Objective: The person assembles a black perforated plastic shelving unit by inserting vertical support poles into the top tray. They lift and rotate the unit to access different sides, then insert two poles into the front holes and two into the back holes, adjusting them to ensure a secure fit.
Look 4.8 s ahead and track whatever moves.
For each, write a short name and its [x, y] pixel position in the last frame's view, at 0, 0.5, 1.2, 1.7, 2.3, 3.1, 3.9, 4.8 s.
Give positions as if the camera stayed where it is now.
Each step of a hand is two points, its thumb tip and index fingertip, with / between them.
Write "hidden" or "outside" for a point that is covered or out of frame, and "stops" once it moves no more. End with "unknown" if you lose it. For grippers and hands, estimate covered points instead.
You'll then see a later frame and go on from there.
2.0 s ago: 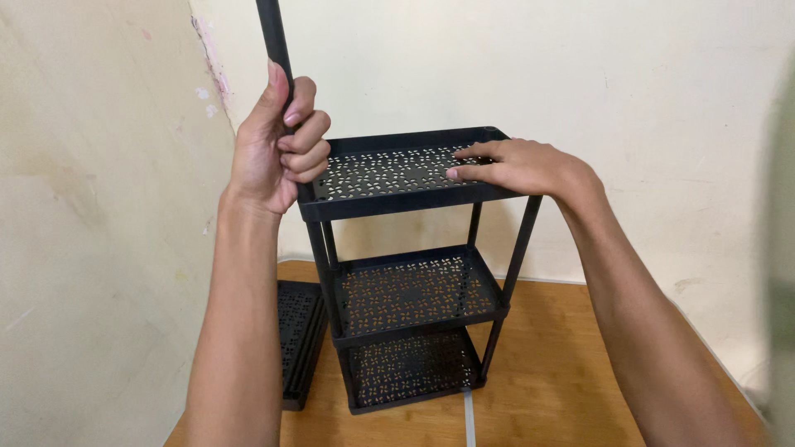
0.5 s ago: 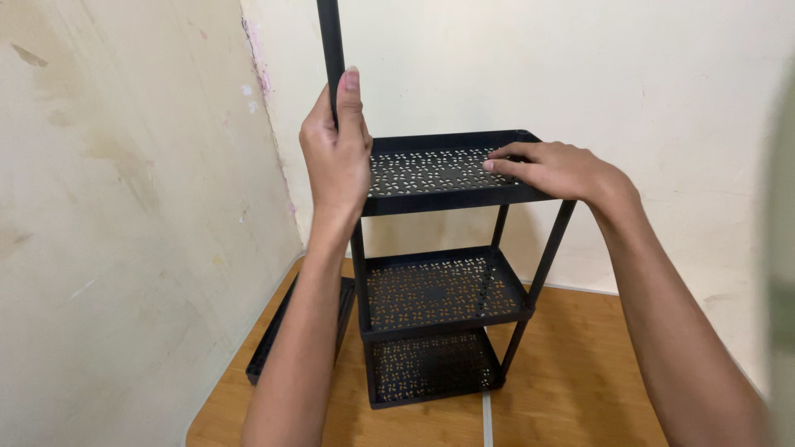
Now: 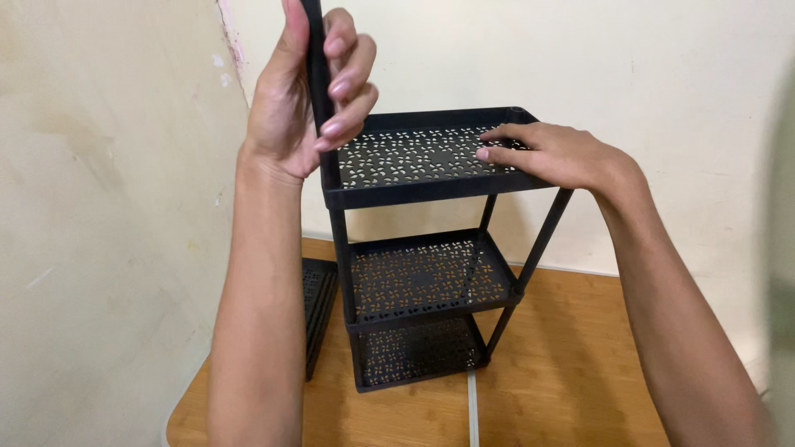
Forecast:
black plastic support pole: [318, 62] [321, 64] [312, 58] [315, 49] [313, 58] [312, 43] [304, 50] [306, 8]
left hand: outside/[322, 59] outside/[311, 87] outside/[303, 82] outside/[309, 84] [299, 3]/[322, 89] [307, 26]/[331, 89] [298, 29]/[316, 97] [317, 17]/[331, 90]

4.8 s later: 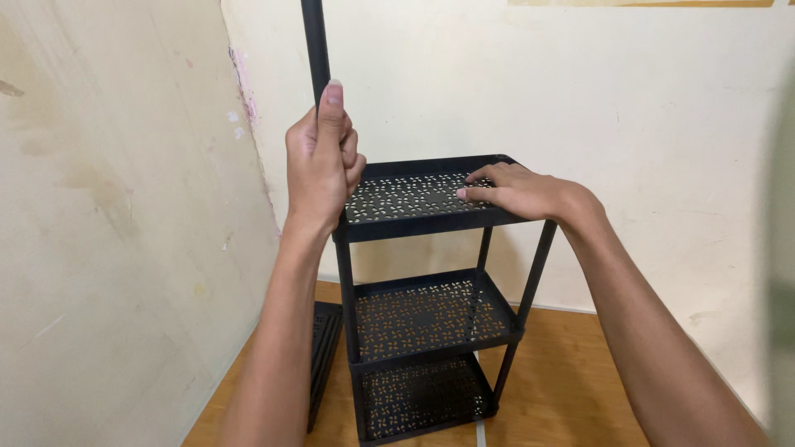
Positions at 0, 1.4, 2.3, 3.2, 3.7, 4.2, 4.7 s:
black plastic support pole: [320, 81] [320, 84] [314, 91] stops
left hand: [329, 88]/[340, 143] [323, 97]/[335, 148] [317, 102]/[333, 159] [326, 109]/[351, 150] [323, 121]/[339, 168] [332, 128]/[352, 146] [321, 138]/[342, 176]

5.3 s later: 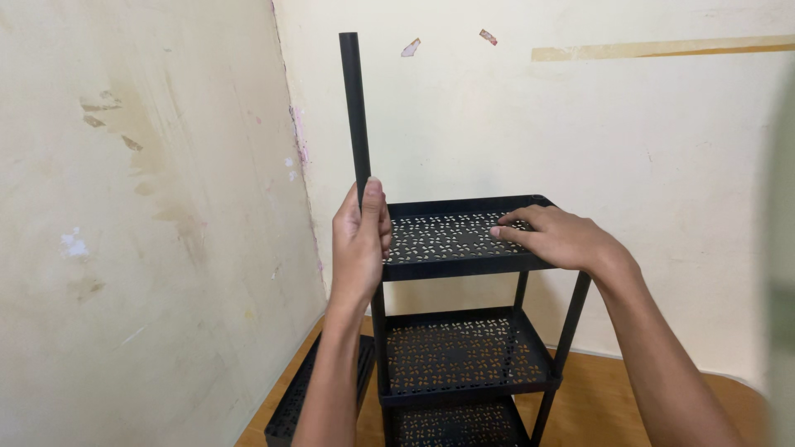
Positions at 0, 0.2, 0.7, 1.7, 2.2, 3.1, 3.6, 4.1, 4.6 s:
left hand: [377, 182]/[394, 209] [366, 168]/[384, 200] [357, 154]/[365, 202] [367, 159]/[368, 204] [377, 159]/[382, 203] [357, 160]/[370, 201] [373, 151]/[378, 202] [356, 156]/[384, 193] [349, 152]/[367, 199]

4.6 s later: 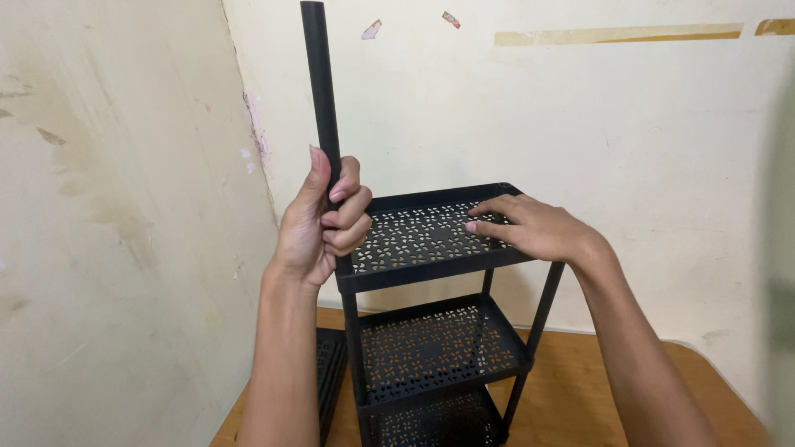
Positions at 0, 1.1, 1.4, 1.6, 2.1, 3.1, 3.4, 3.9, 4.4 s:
black plastic support pole: [328, 137] [335, 144] [334, 135] [330, 132] [328, 132] [329, 196] [329, 196] [324, 159] [324, 135]
left hand: [305, 147]/[329, 199] [319, 150]/[343, 196] [320, 141]/[334, 197] [335, 141]/[341, 194] [336, 140]/[345, 184] [301, 318]/[304, 284] [320, 273]/[306, 235] [333, 191]/[342, 182] [315, 141]/[332, 195]
right hand: [467, 226]/[481, 218] [474, 223]/[486, 217] [471, 218]/[485, 216] [470, 218]/[485, 216] [482, 203]/[485, 216] [349, 279]/[351, 238] [354, 258]/[348, 231] [425, 252]/[450, 237] [424, 277]/[435, 221]

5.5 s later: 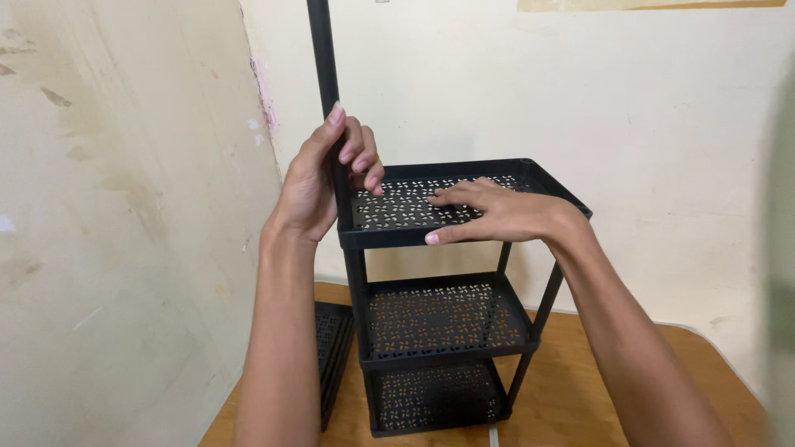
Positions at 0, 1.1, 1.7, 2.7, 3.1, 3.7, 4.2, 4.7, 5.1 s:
black plastic support pole: [328, 93] [325, 98] [332, 98] [326, 85] [323, 96] [321, 91] [325, 109] [320, 93] [333, 114]
left hand: [329, 101]/[337, 159] [318, 114]/[333, 163] [347, 115]/[361, 125] [332, 101]/[347, 155] [324, 106]/[337, 161] [329, 108]/[332, 164] [338, 109]/[354, 155] [336, 111]/[348, 156] [347, 123]/[361, 150]
right hand: [435, 245]/[444, 201] [440, 259]/[445, 197] [437, 250]/[442, 195] [471, 196]/[499, 187] [489, 197]/[516, 181] [487, 188]/[502, 185] [495, 183]/[501, 184] [493, 182]/[500, 186] [492, 169]/[487, 170]

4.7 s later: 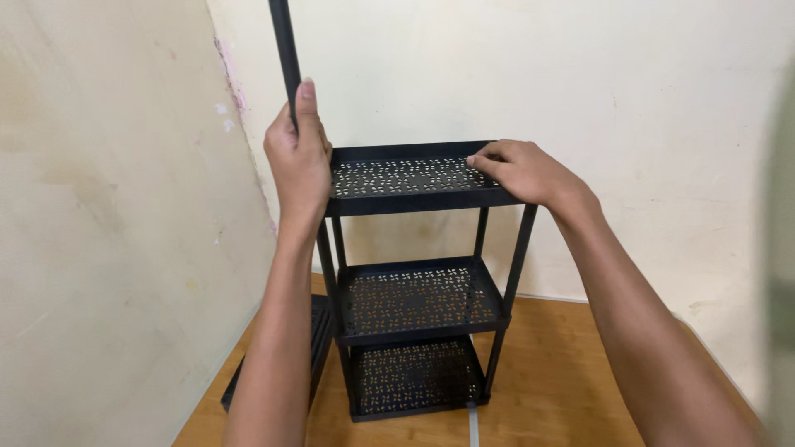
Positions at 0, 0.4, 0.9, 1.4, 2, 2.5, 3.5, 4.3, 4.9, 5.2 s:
black plastic support pole: [291, 72] [304, 93] [318, 135] stops
black plastic support pole: hidden hidden hidden hidden [316, 333] [281, 318] [452, 132] [607, 74] [580, 65] [589, 63]
left hand: [307, 89]/[322, 137] [318, 101]/[335, 130] [247, 251]/[250, 233] [279, 358]/[277, 340] [310, 372]/[301, 365] [288, 348]/[287, 345] [350, 229]/[355, 223] [454, 173]/[430, 177] stops
right hand: [474, 163]/[482, 169] [470, 148]/[466, 150] [301, 295]/[283, 281] [317, 348]/[298, 325] [334, 372]/[318, 345] [284, 332]/[287, 309] [440, 171]/[423, 181] [617, 71]/[586, 106] [584, 75]/[561, 119] [598, 67]/[571, 114]

